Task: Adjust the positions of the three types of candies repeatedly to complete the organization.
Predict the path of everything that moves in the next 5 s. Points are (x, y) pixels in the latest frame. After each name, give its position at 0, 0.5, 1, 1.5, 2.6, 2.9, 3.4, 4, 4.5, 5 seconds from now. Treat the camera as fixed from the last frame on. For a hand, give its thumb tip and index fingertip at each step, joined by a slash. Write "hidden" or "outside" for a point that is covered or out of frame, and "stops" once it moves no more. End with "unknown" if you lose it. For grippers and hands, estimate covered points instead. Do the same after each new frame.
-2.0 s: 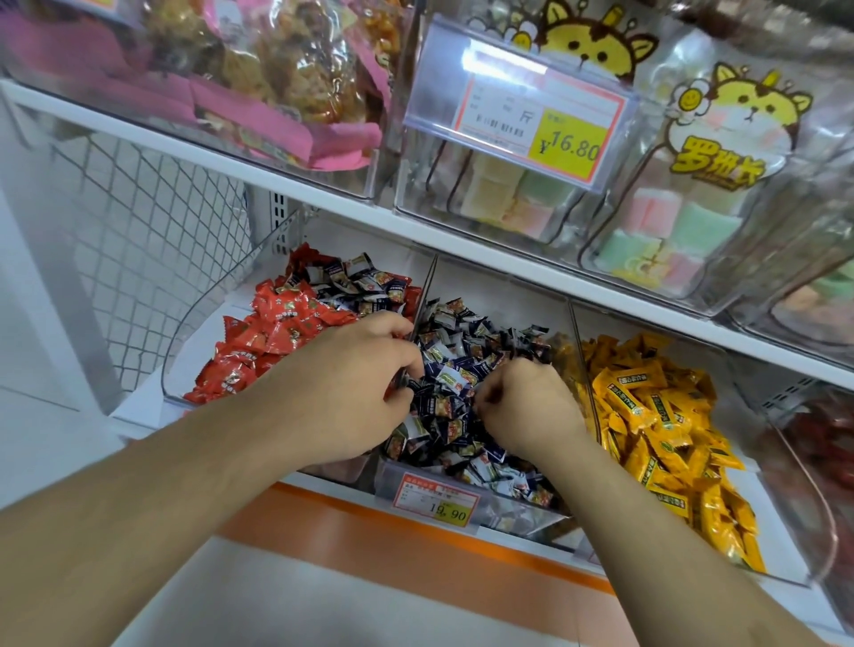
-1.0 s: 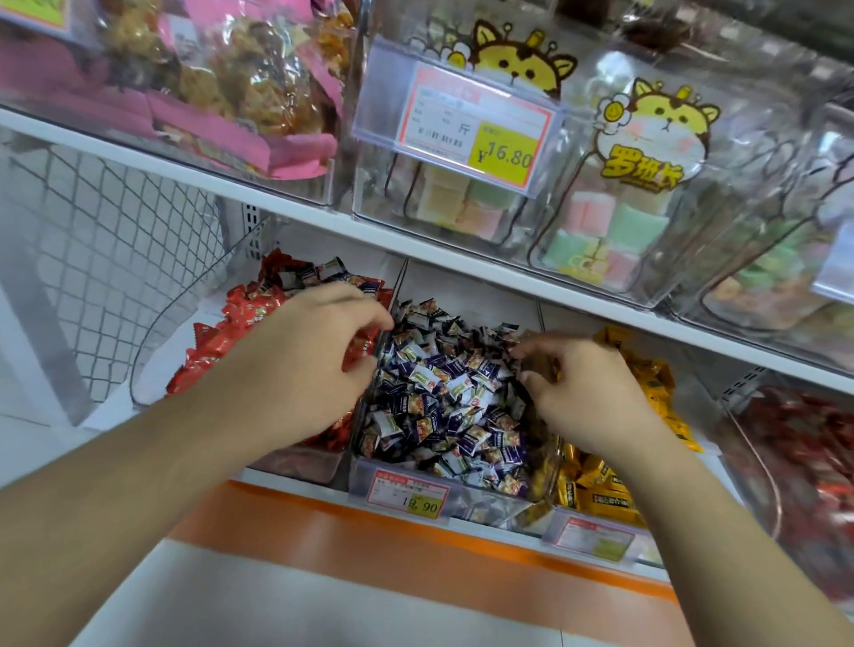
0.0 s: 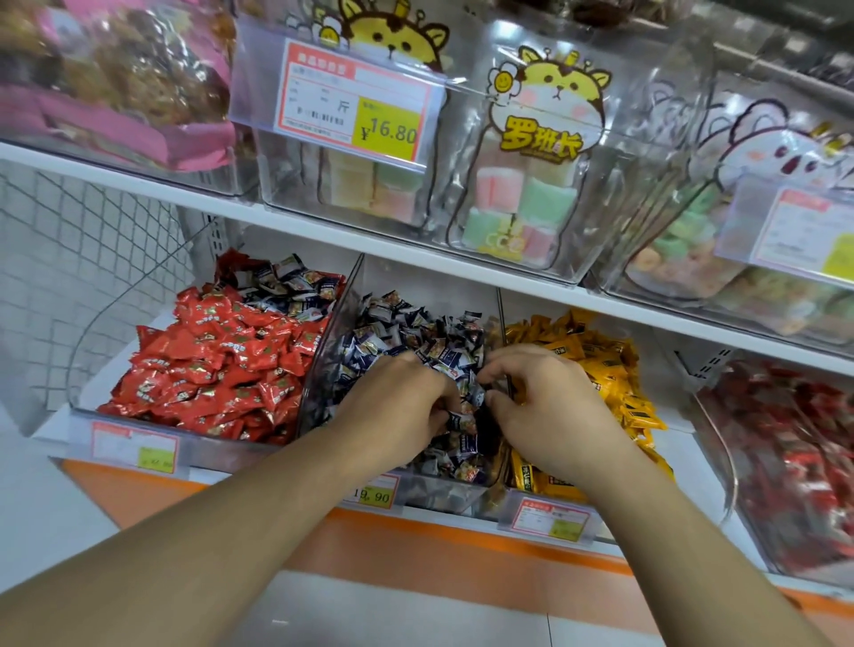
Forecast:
red wrapped candy: hidden hidden hidden (443, 391) hidden hidden hidden hidden (459, 447) (463, 390)
left hand: (448, 408)/(463, 397) (410, 374)/(433, 345) (443, 414)/(449, 408) (420, 377)/(423, 387) (449, 423)/(460, 414) (434, 407)/(447, 389) (444, 448)/(445, 436) (462, 452)/(478, 437) (450, 447)/(473, 425) (461, 394)/(455, 393)
right hand: (492, 392)/(479, 380) (487, 383)/(475, 377) (488, 389)/(474, 380) (489, 383)/(477, 371) (498, 389)/(484, 374) (497, 386)/(485, 369) (499, 383)/(486, 370) (504, 386)/(490, 376) (499, 383)/(494, 381) (507, 384)/(497, 384)

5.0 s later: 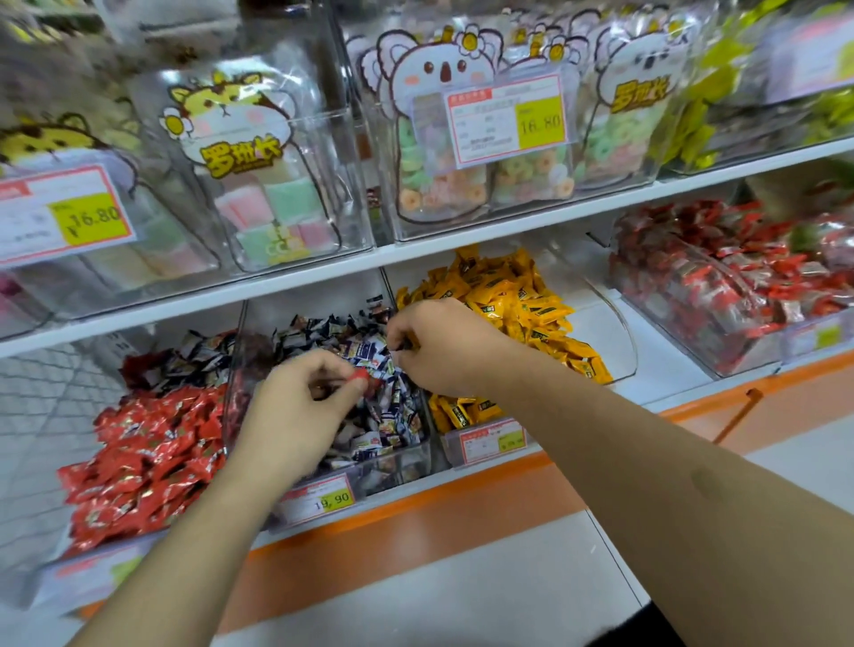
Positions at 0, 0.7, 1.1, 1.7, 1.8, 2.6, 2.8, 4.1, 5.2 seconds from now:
left hand: (363, 379)/(355, 381) (248, 424)/(244, 369) (245, 425)/(249, 382) (248, 425)/(252, 384) (247, 425)/(252, 386) (245, 422)/(250, 386) (245, 422)/(252, 393) (237, 423)/(247, 404) (242, 420)/(251, 388)
right hand: (402, 350)/(396, 354) (302, 417)/(267, 377) (314, 428)/(295, 411) (331, 366)/(309, 338) (310, 400)/(286, 361) (327, 399)/(298, 390) (329, 412)/(296, 395) (320, 398)/(295, 392) (337, 384)/(305, 375)

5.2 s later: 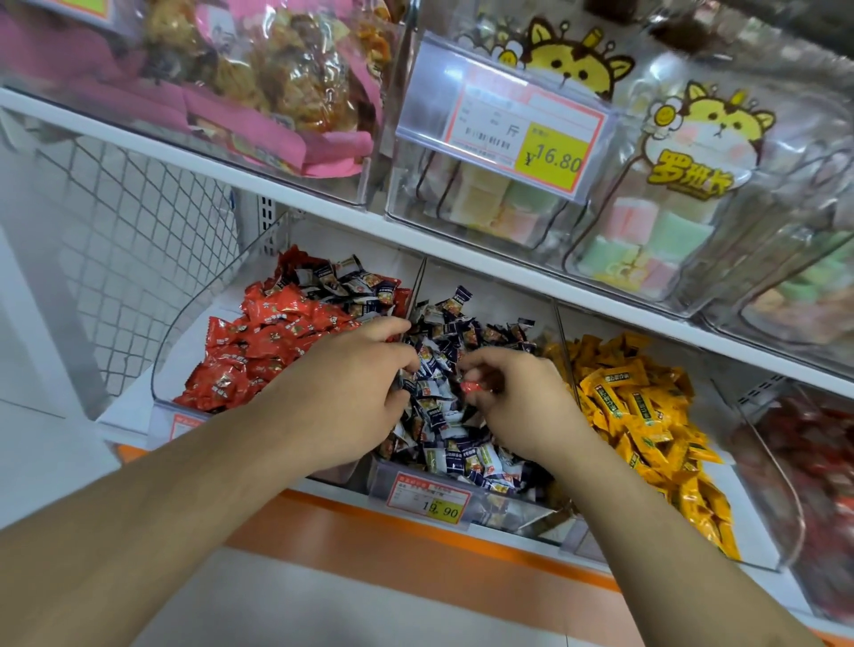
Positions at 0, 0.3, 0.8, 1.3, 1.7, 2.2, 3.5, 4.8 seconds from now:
red wrapped candy: (472, 387) (430, 369) hidden hidden hidden hidden hidden hidden
left hand: (413, 383)/(430, 357) (441, 393)/(456, 348) (385, 361)/(414, 328) (414, 384)/(432, 335) (415, 383)/(432, 343) (412, 386)/(428, 350) (478, 416)/(501, 379) (499, 397)/(497, 374)
right hand: (482, 394)/(460, 368) (436, 380)/(446, 333) (441, 427)/(433, 374) (415, 445)/(403, 402) (437, 422)/(421, 402) (476, 362)/(476, 345) (552, 393)/(548, 336) (565, 413)/(562, 362)

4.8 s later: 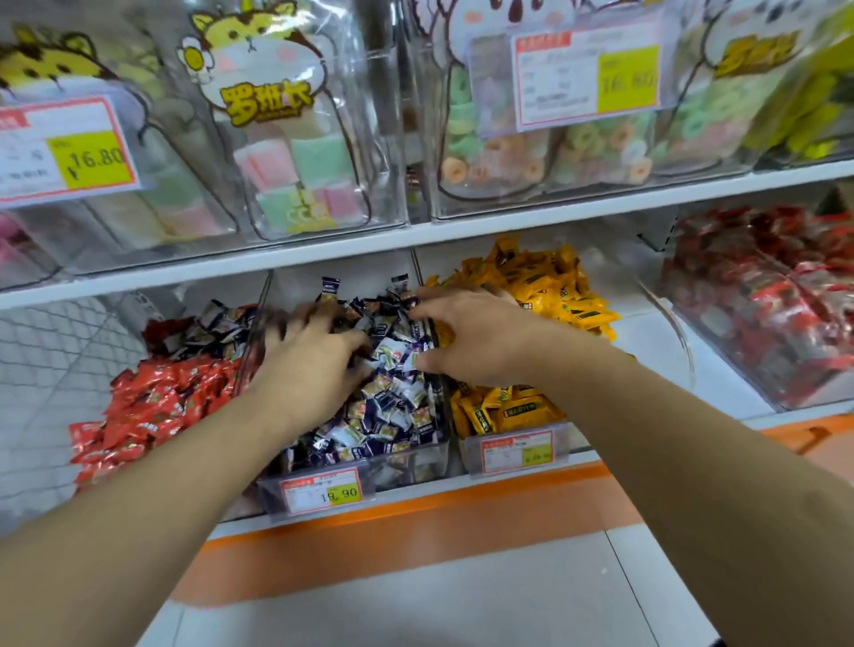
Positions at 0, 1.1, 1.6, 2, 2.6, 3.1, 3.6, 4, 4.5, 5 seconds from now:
left hand: (375, 365)/(372, 344) (381, 372)/(375, 363) (376, 456)/(408, 426) (389, 426)/(391, 397) (368, 459)/(400, 420) (363, 408)/(377, 399) (381, 388)/(387, 381) (279, 434)/(299, 402) (222, 396)/(231, 361) (204, 343)/(208, 330)
right hand: (412, 354)/(405, 306) (412, 351)/(407, 309) (410, 351)/(405, 311) (409, 351)/(404, 312) (411, 349)/(405, 312) (408, 350)/(403, 314) (409, 349)/(401, 309) (398, 375)/(388, 319) (298, 385)/(281, 334) (296, 383)/(278, 335)

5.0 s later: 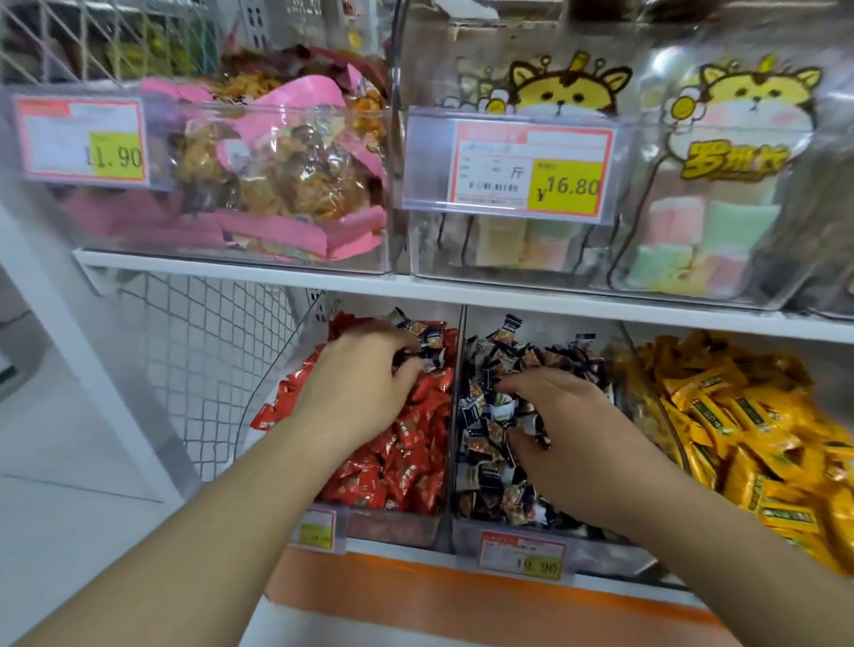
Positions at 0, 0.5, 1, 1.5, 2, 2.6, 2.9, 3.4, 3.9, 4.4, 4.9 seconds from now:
navy and white wrapped candy: hidden (420, 365) (429, 336) (510, 417) (572, 418) hidden hidden hidden hidden hidden hidden
navy and white wrapped candy: hidden hidden hidden hidden hidden hidden hidden hidden (427, 345) (423, 350) (484, 406)
left hand: (422, 356)/(421, 343) (422, 372)/(429, 347) (424, 348)/(419, 324) (534, 440)/(530, 356) (447, 354)/(450, 319) (422, 367)/(428, 347) (427, 357)/(422, 334) (436, 362)/(440, 342) (429, 357)/(432, 326) (436, 360)/(444, 338) (502, 400)/(500, 359)
right hand: (513, 426)/(497, 369) (527, 424)/(510, 369) (520, 424)/(503, 367) (524, 403)/(529, 408) (557, 420)/(542, 392) (527, 422)/(509, 402) (508, 408)/(497, 376) (544, 401)/(528, 373) (543, 406)/(526, 382) (526, 408)/(510, 382) (536, 394)/(539, 392)

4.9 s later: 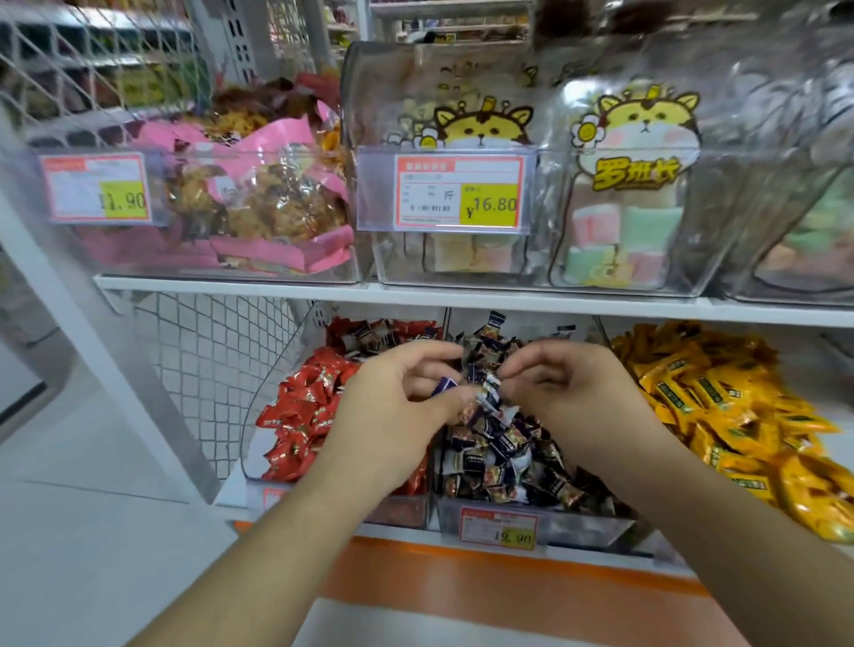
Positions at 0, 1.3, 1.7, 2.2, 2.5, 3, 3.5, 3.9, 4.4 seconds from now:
navy and white wrapped candy: hidden (403, 341) (403, 354) (485, 372) hidden hidden hidden hidden hidden
navy and white wrapped candy: hidden hidden hidden hidden hidden hidden hidden (430, 365) (419, 331)
left hand: (470, 389)/(467, 353) (407, 344)/(412, 333) (405, 362)/(398, 335) (485, 384)/(483, 354) (478, 379)/(483, 343) (417, 352)/(418, 331) (429, 365)/(430, 349) (431, 368)/(438, 339) (419, 341)/(417, 326)
right hand: (503, 383)/(503, 380) (509, 395)/(491, 390) (485, 394)/(466, 375) (520, 387)/(516, 354) (543, 391)/(528, 350) (420, 420)/(417, 352) (419, 427)/(411, 359) (421, 426)/(411, 359) (439, 399)/(432, 345)

